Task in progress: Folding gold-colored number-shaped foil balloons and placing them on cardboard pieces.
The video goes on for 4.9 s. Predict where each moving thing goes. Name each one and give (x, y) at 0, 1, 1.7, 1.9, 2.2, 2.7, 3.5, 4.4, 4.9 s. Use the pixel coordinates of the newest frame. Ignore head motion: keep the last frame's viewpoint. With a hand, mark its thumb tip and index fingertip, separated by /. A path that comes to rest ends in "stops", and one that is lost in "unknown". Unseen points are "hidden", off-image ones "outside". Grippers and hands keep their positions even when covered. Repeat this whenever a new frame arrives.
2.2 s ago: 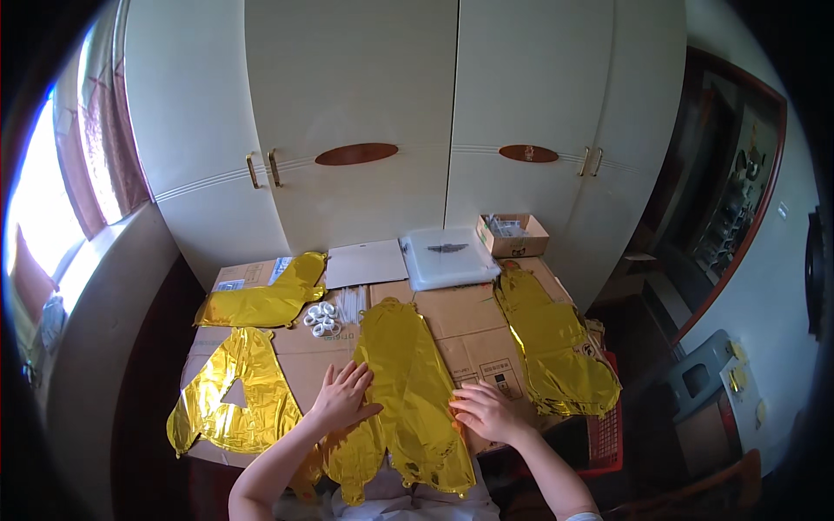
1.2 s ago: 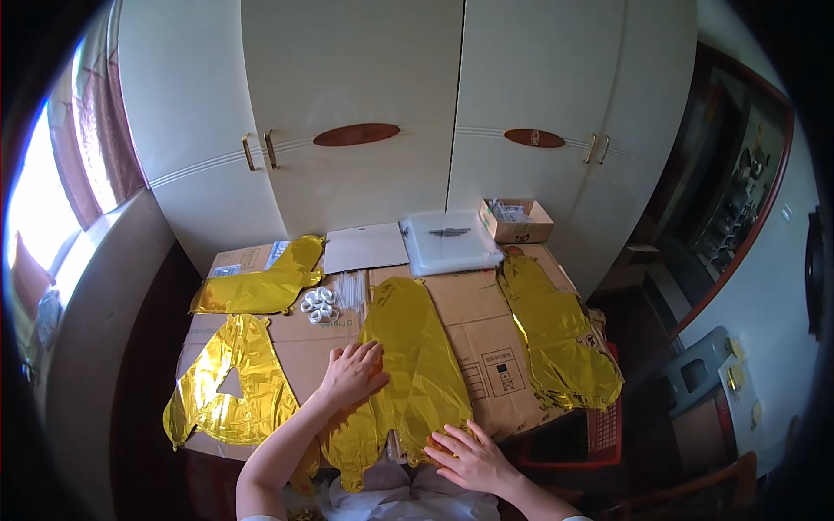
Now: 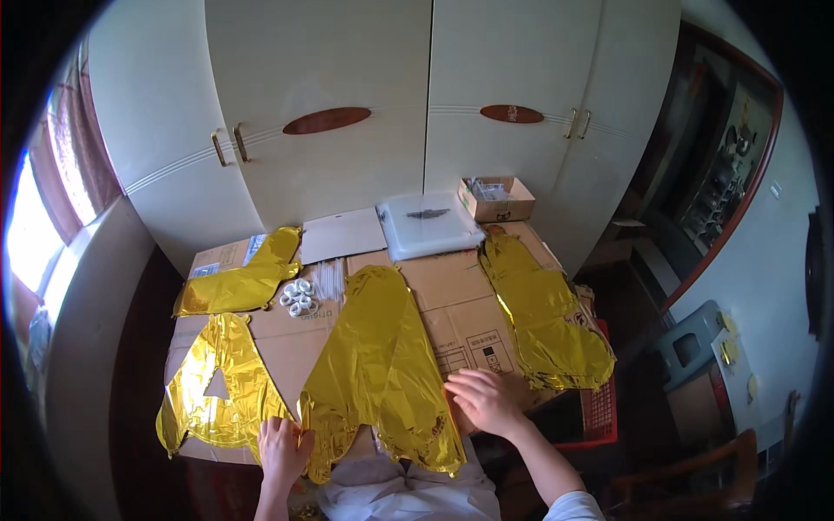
gold foil letter balloon: (382, 365) (379, 360) (383, 368) (391, 370) (395, 371) (398, 371) (396, 373) (392, 369) (373, 370)
left hand: (309, 435)/(295, 432) (430, 395)/(434, 372) (425, 342)/(418, 321) (418, 327)/(414, 309) (410, 313)/(407, 303) (426, 344)/(407, 293) (427, 347)/(407, 290) (416, 304)/(396, 278) (322, 434)/(288, 424)
right hand: (455, 399)/(448, 385) (448, 406)/(438, 392) (447, 409)/(439, 395) (447, 409)/(439, 394) (447, 409)/(438, 394) (450, 416)/(443, 401) (431, 372)/(445, 343) (442, 401)/(433, 347) (430, 392)/(421, 340)

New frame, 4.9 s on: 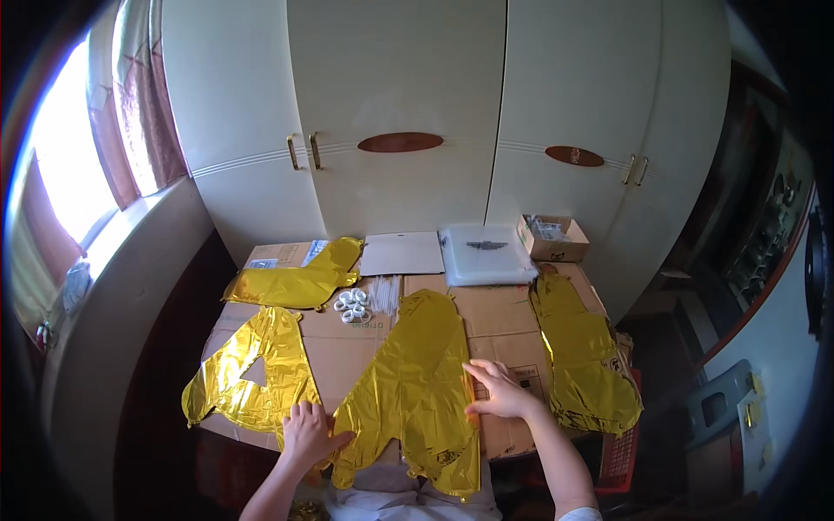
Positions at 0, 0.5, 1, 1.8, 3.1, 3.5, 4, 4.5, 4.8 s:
gold foil letter balloon: (414, 384) (423, 381) (434, 379) (443, 382) (452, 382) stops
left hand: (351, 435)/(320, 419) (368, 431)/(355, 426) (452, 417)/(444, 412) (409, 376)/(403, 343) (423, 382)/(413, 340) (421, 389)/(415, 340) (419, 402)/(417, 341) stops
right hand: (464, 413)/(465, 364) (443, 396)/(442, 371) (440, 399)/(440, 380) (471, 409)/(467, 403) (482, 413)/(478, 411) (482, 414)/(479, 412) (478, 417)/(476, 409) (435, 438)/(432, 415) (432, 445)/(426, 423)

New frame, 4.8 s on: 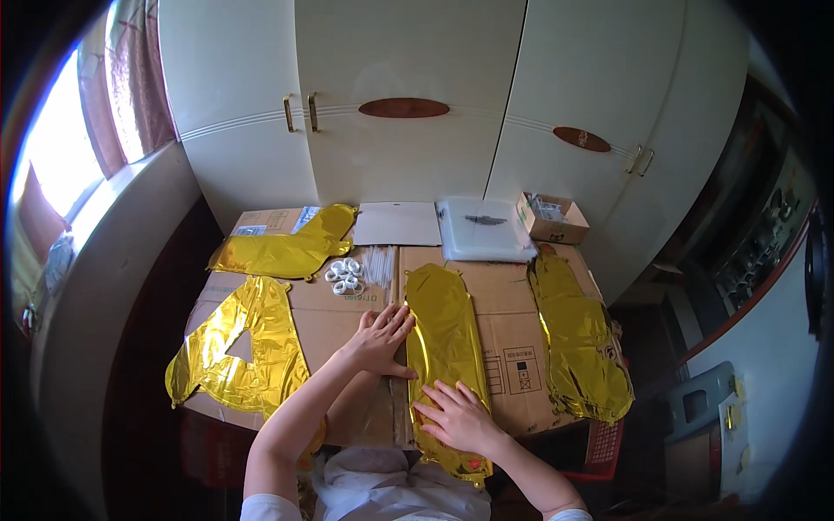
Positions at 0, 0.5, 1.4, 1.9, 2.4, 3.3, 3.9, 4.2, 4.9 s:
left hand: (413, 377)/(410, 315) (414, 376)/(410, 315) (418, 356)/(412, 310) (417, 356)/(410, 308) (414, 356)/(405, 307) (429, 360)/(428, 315) (432, 370)/(423, 318) unknown
right hand: (424, 427)/(418, 403) (425, 435)/(409, 419) stops

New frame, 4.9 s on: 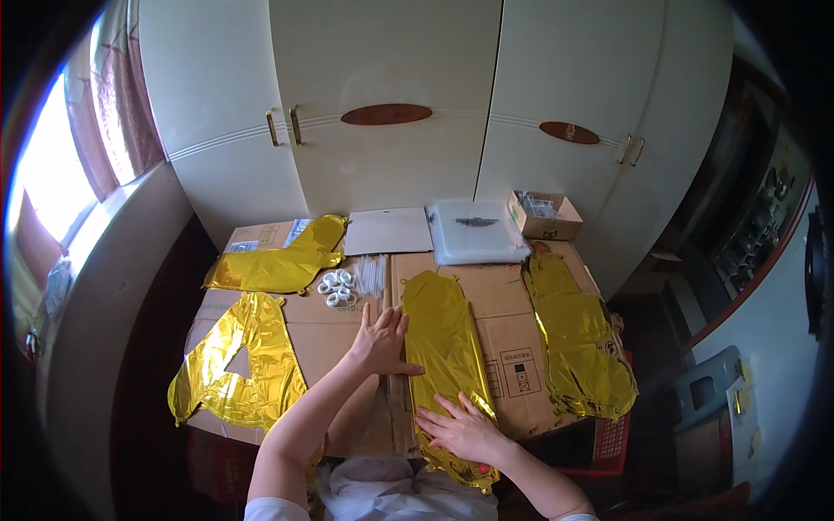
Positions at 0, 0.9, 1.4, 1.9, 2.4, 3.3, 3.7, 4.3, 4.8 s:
left hand: (421, 373)/(402, 312) (410, 350)/(399, 307) (406, 325)/(396, 289) (398, 308)/(390, 279) (399, 426)/(410, 412) (417, 415)/(415, 389) (419, 389)/(408, 371) (419, 350)/(404, 341) (416, 345)/(400, 312)

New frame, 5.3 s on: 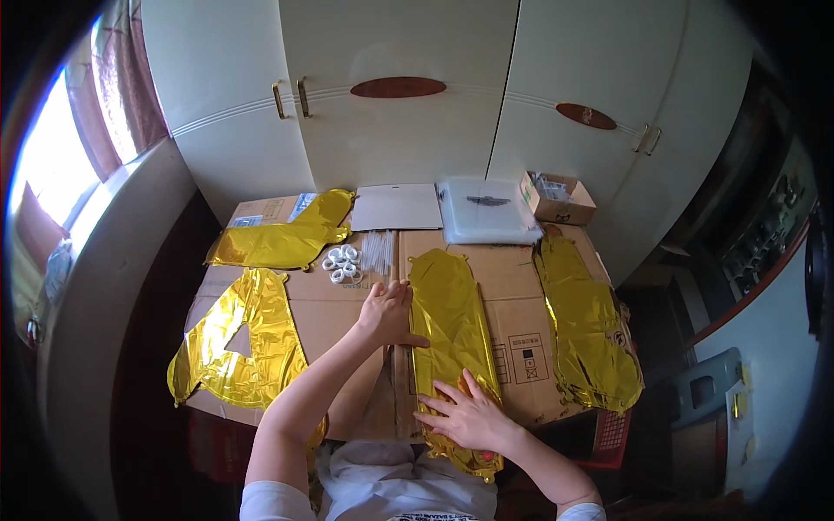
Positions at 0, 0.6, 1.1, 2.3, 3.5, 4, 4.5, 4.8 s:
gold foil letter balloon: (452, 349) (456, 350) (454, 351) (452, 353) (447, 338) (451, 346) (453, 388) (453, 388)
printed FALL cardboard insert: (396, 207) (396, 207) (396, 207) (396, 207) (399, 205) (418, 171) (450, 325) (449, 329)
left hand: (426, 346)/(406, 285) (427, 342)/(408, 286) (429, 346)/(407, 285) (424, 343)/(405, 281) (403, 230)/(401, 227) (395, 170)/(401, 163) (451, 274)/(441, 271) (449, 287)/(445, 272)
right hand: (435, 430)/(416, 413) (435, 360)/(421, 360) (432, 397)/(421, 387) (489, 379)/(477, 367) (495, 363)/(494, 346) (500, 360)/(499, 343) (517, 344)/(517, 324) (482, 357)/(475, 345)

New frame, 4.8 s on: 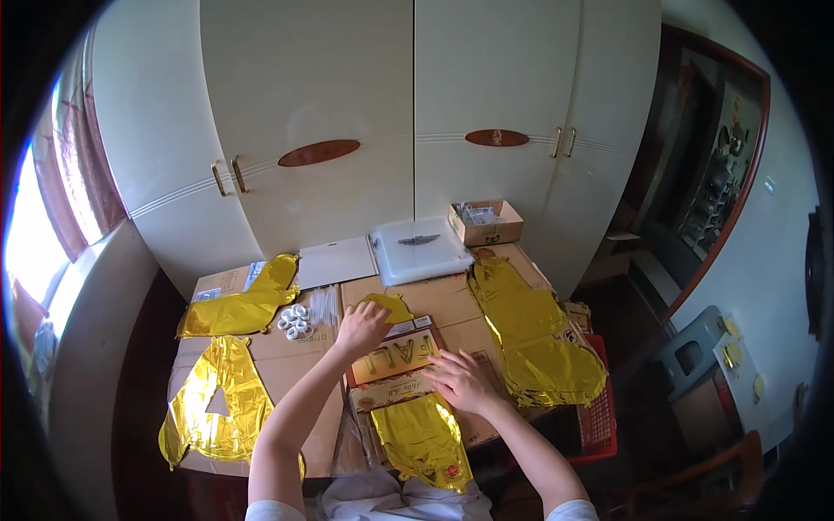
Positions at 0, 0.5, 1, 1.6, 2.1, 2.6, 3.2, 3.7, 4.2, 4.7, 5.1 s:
gold foil letter balloon: (413, 414) (412, 414) (411, 415) (409, 413) (412, 414) (411, 413) (399, 359) stops
left hand: (392, 326)/(387, 314) (413, 384)/(420, 356) stops
right hand: (435, 383)/(426, 373) (433, 387)/(423, 378) (426, 430)/(413, 414) (430, 433)/(415, 415) (477, 463)/(444, 438) (452, 429)/(433, 422) (421, 365)/(426, 367) (426, 374)/(426, 363) stops

